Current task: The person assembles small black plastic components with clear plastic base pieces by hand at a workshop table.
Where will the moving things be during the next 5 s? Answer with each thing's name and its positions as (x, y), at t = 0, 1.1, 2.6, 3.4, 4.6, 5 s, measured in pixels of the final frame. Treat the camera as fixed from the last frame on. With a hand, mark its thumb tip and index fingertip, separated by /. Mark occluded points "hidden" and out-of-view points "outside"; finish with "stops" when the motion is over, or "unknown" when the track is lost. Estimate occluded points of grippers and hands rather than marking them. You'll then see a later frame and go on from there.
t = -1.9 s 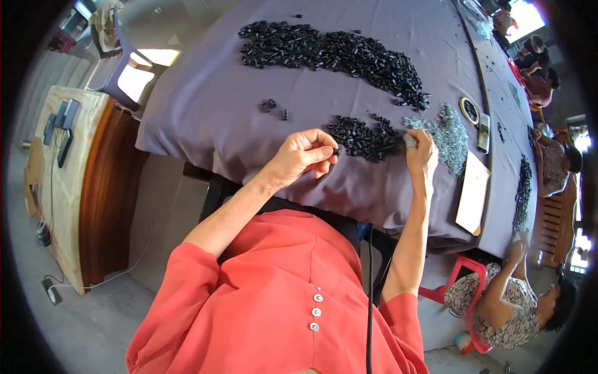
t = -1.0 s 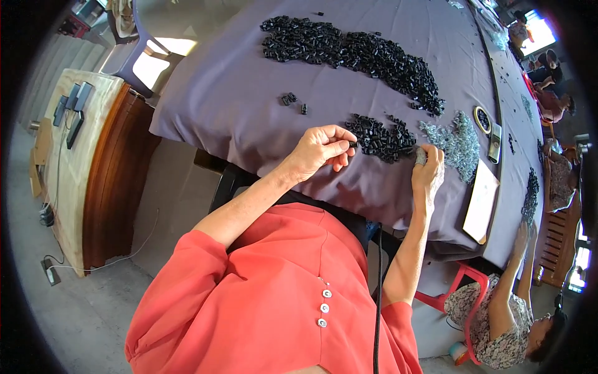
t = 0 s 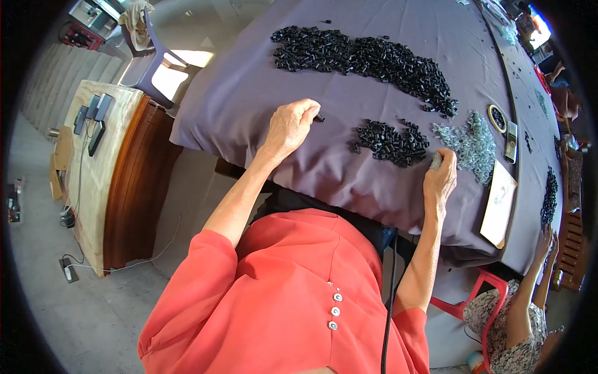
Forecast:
small black plastic component: hidden hidden hidden (392, 150) (380, 158) (381, 160)
left hand: (316, 112)/(317, 109) (359, 152)/(353, 141) (414, 124)/(415, 121) (383, 155)/(388, 147) (377, 161)/(380, 156) (378, 163)/(380, 157)
right hand: (439, 164)/(441, 151) (436, 159)/(436, 150) (428, 164)/(433, 150) (404, 165)/(405, 147) (428, 158)/(432, 141) (436, 152)/(438, 142)

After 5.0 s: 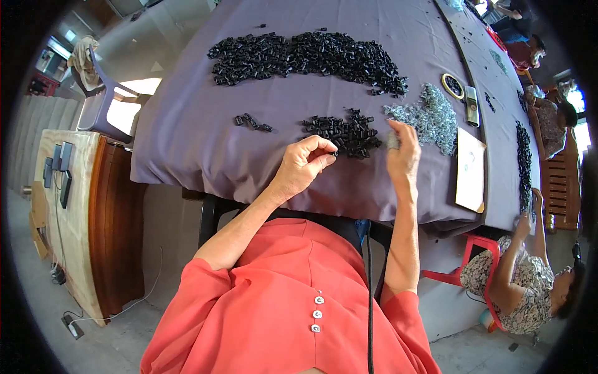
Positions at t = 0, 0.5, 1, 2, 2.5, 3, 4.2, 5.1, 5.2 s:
small black plastic component: (335, 154) (335, 153) (334, 148) (338, 151) (334, 149) (329, 144) (334, 145) stops
left hand: (333, 159)/(334, 152) (333, 157)/(335, 151) (333, 153)/(332, 145) (332, 153)/(339, 147) (330, 150)/(335, 146) (324, 142)/(328, 139) (329, 143)/(332, 142) stops
right hand: (392, 134)/(392, 123) (394, 126)/(394, 119) (396, 145)/(394, 130) (350, 163)/(344, 147) (381, 143)/(384, 135) (389, 128)/(385, 118) (352, 109)/(347, 103) (338, 152)/(338, 144) (338, 153)/(338, 146)

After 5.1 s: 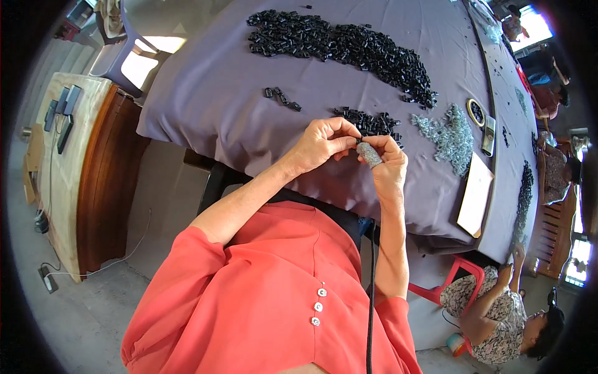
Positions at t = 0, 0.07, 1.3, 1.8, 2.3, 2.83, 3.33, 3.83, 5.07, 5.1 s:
small black plastic component: (359, 141) (359, 142) (354, 156) hidden hidden hidden hidden hidden hidden hidden
left hand: (355, 140)/(358, 137) (354, 140)/(358, 138) (352, 158)/(352, 158) (355, 145)/(355, 140) (348, 155)/(348, 141) (349, 153)/(350, 148) (334, 122)/(332, 119) (310, 105)/(307, 101) (398, 127)/(401, 123) (399, 129)/(401, 125)
right hand: (362, 147)/(364, 140) (361, 148)/(363, 141) (347, 162)/(361, 164) (346, 157)/(351, 143) (337, 165)/(346, 153) (424, 160)/(427, 150) (424, 162)/(427, 154) (421, 155)/(425, 147) stops

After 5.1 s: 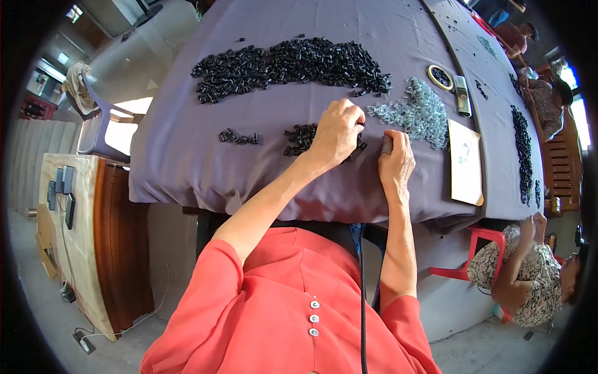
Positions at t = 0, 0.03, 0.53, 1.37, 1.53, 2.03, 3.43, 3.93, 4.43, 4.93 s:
small black plastic component: (361, 125) (361, 128) (345, 141) (327, 165) (329, 167) (329, 166) (327, 161) (325, 159) (327, 161) (328, 165)
left hand: (356, 125)/(357, 121) (357, 126)/(357, 122) (338, 148)/(341, 141) (324, 168)/(325, 163) (326, 171)/(326, 166) (327, 169)/(327, 165) (324, 164)/(325, 158) (322, 162)/(324, 157) (322, 163)/(324, 158) (322, 166)/(325, 164)
right hand: (389, 141)/(389, 133) (389, 140)/(389, 133) (357, 158)/(352, 138) (366, 136)/(363, 128) (374, 131)/(359, 117) (367, 123)/(359, 115) (351, 158)/(344, 143) (337, 164)/(331, 153) (337, 166)/(331, 156) (335, 168)/(333, 162)

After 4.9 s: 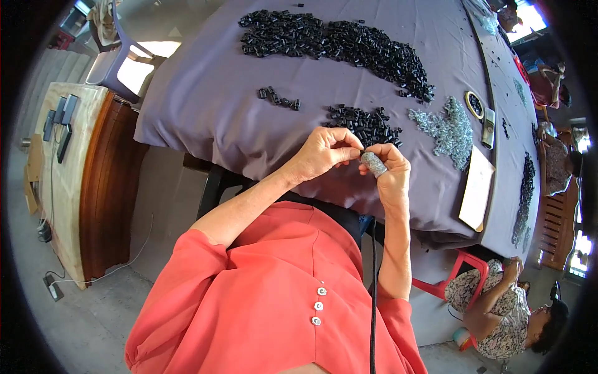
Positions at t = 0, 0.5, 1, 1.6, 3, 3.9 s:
left hand: (358, 152)/(360, 151) (359, 158)/(358, 158) (358, 164)/(359, 163) (360, 153)/(363, 147) (359, 154)/(362, 153) (282, 88)/(279, 85)
right hand: (367, 157)/(368, 151) (358, 162)/(365, 161) (354, 164)/(367, 166) (348, 164)/(352, 150) (424, 135)/(422, 127) (419, 151)/(419, 139)

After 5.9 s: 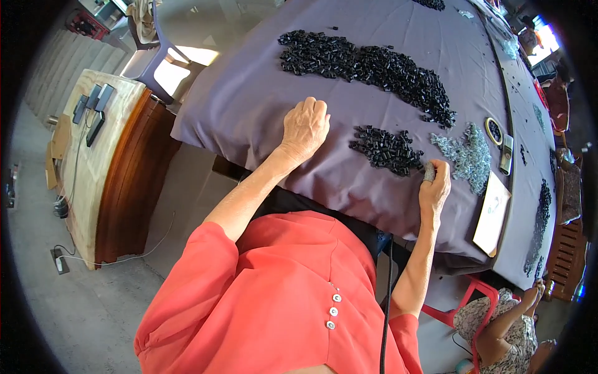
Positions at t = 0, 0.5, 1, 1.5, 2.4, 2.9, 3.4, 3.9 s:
left hand: (327, 116)/(320, 113) (335, 122)/(318, 121) (338, 133)/(319, 132) (306, 100)/(292, 122) (213, 141)/(220, 144) (217, 133)/(219, 129) (243, 158)/(241, 147) (264, 162)/(250, 164)

